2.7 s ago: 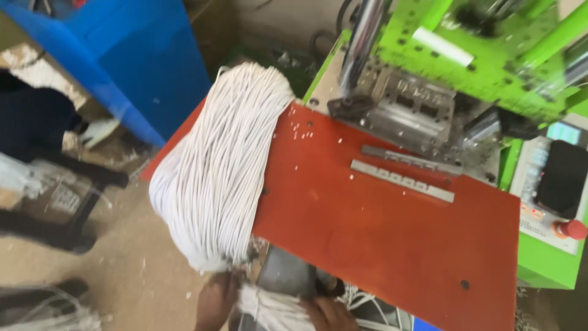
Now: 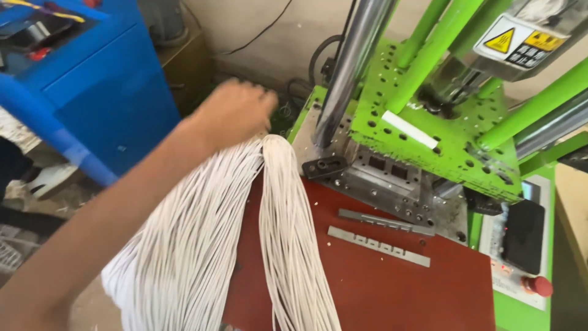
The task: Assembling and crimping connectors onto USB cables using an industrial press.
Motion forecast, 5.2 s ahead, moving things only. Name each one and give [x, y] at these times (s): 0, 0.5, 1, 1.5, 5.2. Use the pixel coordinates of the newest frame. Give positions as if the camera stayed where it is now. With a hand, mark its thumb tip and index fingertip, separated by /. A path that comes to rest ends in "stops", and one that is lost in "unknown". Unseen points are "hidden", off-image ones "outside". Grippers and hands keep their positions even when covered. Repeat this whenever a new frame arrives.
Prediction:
slim bundle of white cables: hidden [321, 276] [321, 294] [323, 301] [321, 302]
left hand: [255, 126]/[259, 115] outside outside outside outside

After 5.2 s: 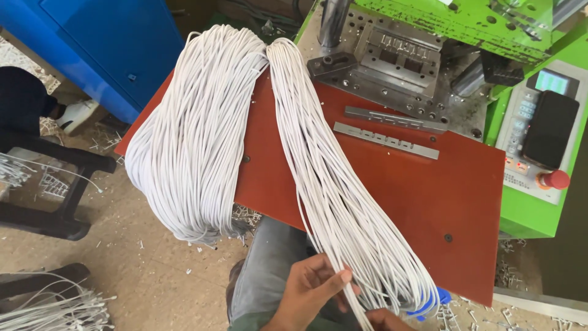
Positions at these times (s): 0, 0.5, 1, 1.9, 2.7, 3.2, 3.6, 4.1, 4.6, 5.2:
slotted metal jig bar: [386, 141] [386, 141] [386, 141] [386, 141] [386, 141] [401, 142] [398, 130] [394, 130] [397, 124] [407, 127]
bunch of four white USB cables: [338, 267] [327, 268] [269, 275] [269, 253] [327, 253] [363, 255] [378, 242] [364, 241] [374, 239] [361, 238]
left hand: [345, 273]/[352, 269] [331, 329]/[319, 304] outside/[360, 330] [376, 294]/[382, 284] [411, 127]/[411, 156] [367, 148]/[373, 138] [370, 147]/[378, 133] [368, 142]/[371, 134] stops

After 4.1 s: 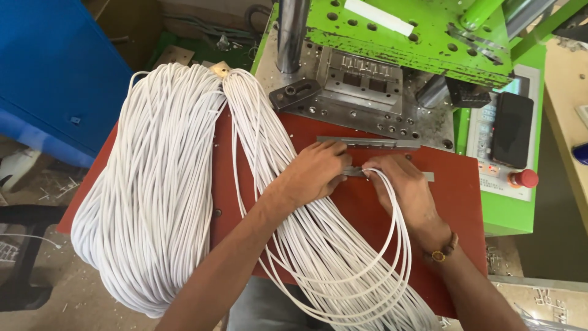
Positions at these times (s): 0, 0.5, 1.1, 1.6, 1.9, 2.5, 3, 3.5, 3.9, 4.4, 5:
slotted metal jig bar: [367, 173] [372, 165] [384, 166] [387, 167] [387, 166] [385, 165] [395, 166] [397, 167] [400, 165] [400, 145] [377, 68]
bunch of four white USB cables: [354, 294] [363, 290] [349, 290] [364, 290] [364, 289] [362, 289] [361, 290] [362, 291] [365, 295] [367, 289] [348, 229]
left hand: [341, 177]/[343, 169] [341, 178]/[344, 169] [343, 177]/[343, 170] [346, 178]/[343, 170] [346, 178]/[344, 168] [344, 177]/[345, 168] [346, 178]/[342, 170] [347, 179]/[344, 169] [344, 176]/[346, 165] [355, 157]/[349, 126] [379, 125]/[394, 140]
right hand: [370, 172]/[371, 164] [383, 175]/[385, 160] [378, 177]/[374, 167] [397, 180]/[398, 169] [394, 176]/[396, 166] [400, 172]/[393, 167] [418, 172]/[425, 154] [409, 177]/[406, 168] [413, 175]/[409, 157] [412, 168]/[406, 146] [401, 91]/[398, 74]

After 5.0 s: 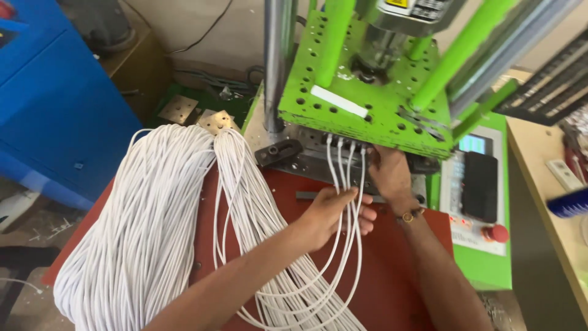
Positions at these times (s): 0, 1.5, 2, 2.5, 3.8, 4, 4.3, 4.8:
bunch of four white USB cables: [326, 290] [334, 274] [334, 272] [335, 276] [327, 282] stops
left hand: [351, 186]/[366, 199] [336, 153]/[345, 163] [341, 155]/[347, 167] [336, 154]/[340, 165] [333, 141]/[323, 150] [339, 156]/[335, 142] [334, 161]/[336, 145] [335, 154]/[332, 144]
right hand: [372, 154]/[368, 139] [366, 155]/[366, 156] [348, 154]/[342, 148] [338, 155]/[335, 146] [359, 153]/[354, 143] [363, 150]/[363, 141] [360, 154]/[358, 146] [373, 149]/[374, 147]

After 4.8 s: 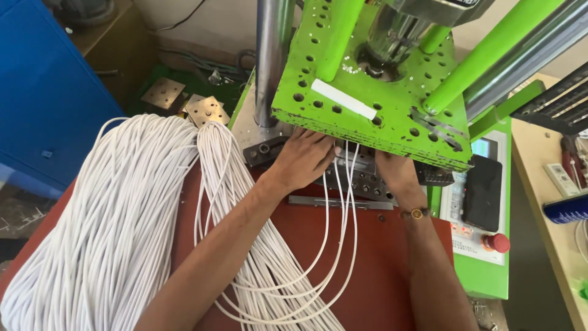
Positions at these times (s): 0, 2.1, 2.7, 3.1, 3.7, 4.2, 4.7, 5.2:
bunch of four white USB cables: [322, 285] [312, 311] stops
left hand: [335, 151]/[332, 139] outside/[195, 328] outside outside [366, 232]/[364, 184] [351, 246]/[349, 198] outside outside

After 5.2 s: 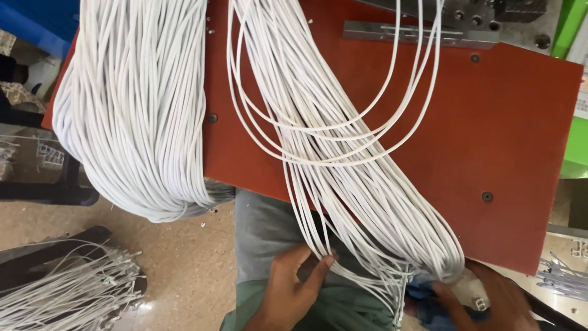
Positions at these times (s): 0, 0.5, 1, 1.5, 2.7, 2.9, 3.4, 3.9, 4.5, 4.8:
bunch of four white USB cables: [317, 246] [331, 256] [328, 247] [303, 249] [276, 257] [280, 259] [279, 261] [281, 257] [363, 260] [417, 192]
left hand: [330, 260]/[332, 250] [350, 280]/[357, 274] [354, 280]/[360, 274] [396, 320]/[412, 303] [415, 288]/[416, 263] [424, 293]/[433, 264] [395, 284]/[410, 227] [401, 275]/[407, 253] [476, 82]/[484, 102] [512, 96]/[482, 87]
right hand: [442, 288]/[466, 265] [405, 307]/[406, 277] [510, 309]/[519, 278] [572, 330]/[547, 298] outside/[439, 204] [429, 291]/[426, 240] [416, 288]/[405, 268] [426, 252]/[416, 213] [450, 142]/[455, 132] [577, 78]/[585, 59]

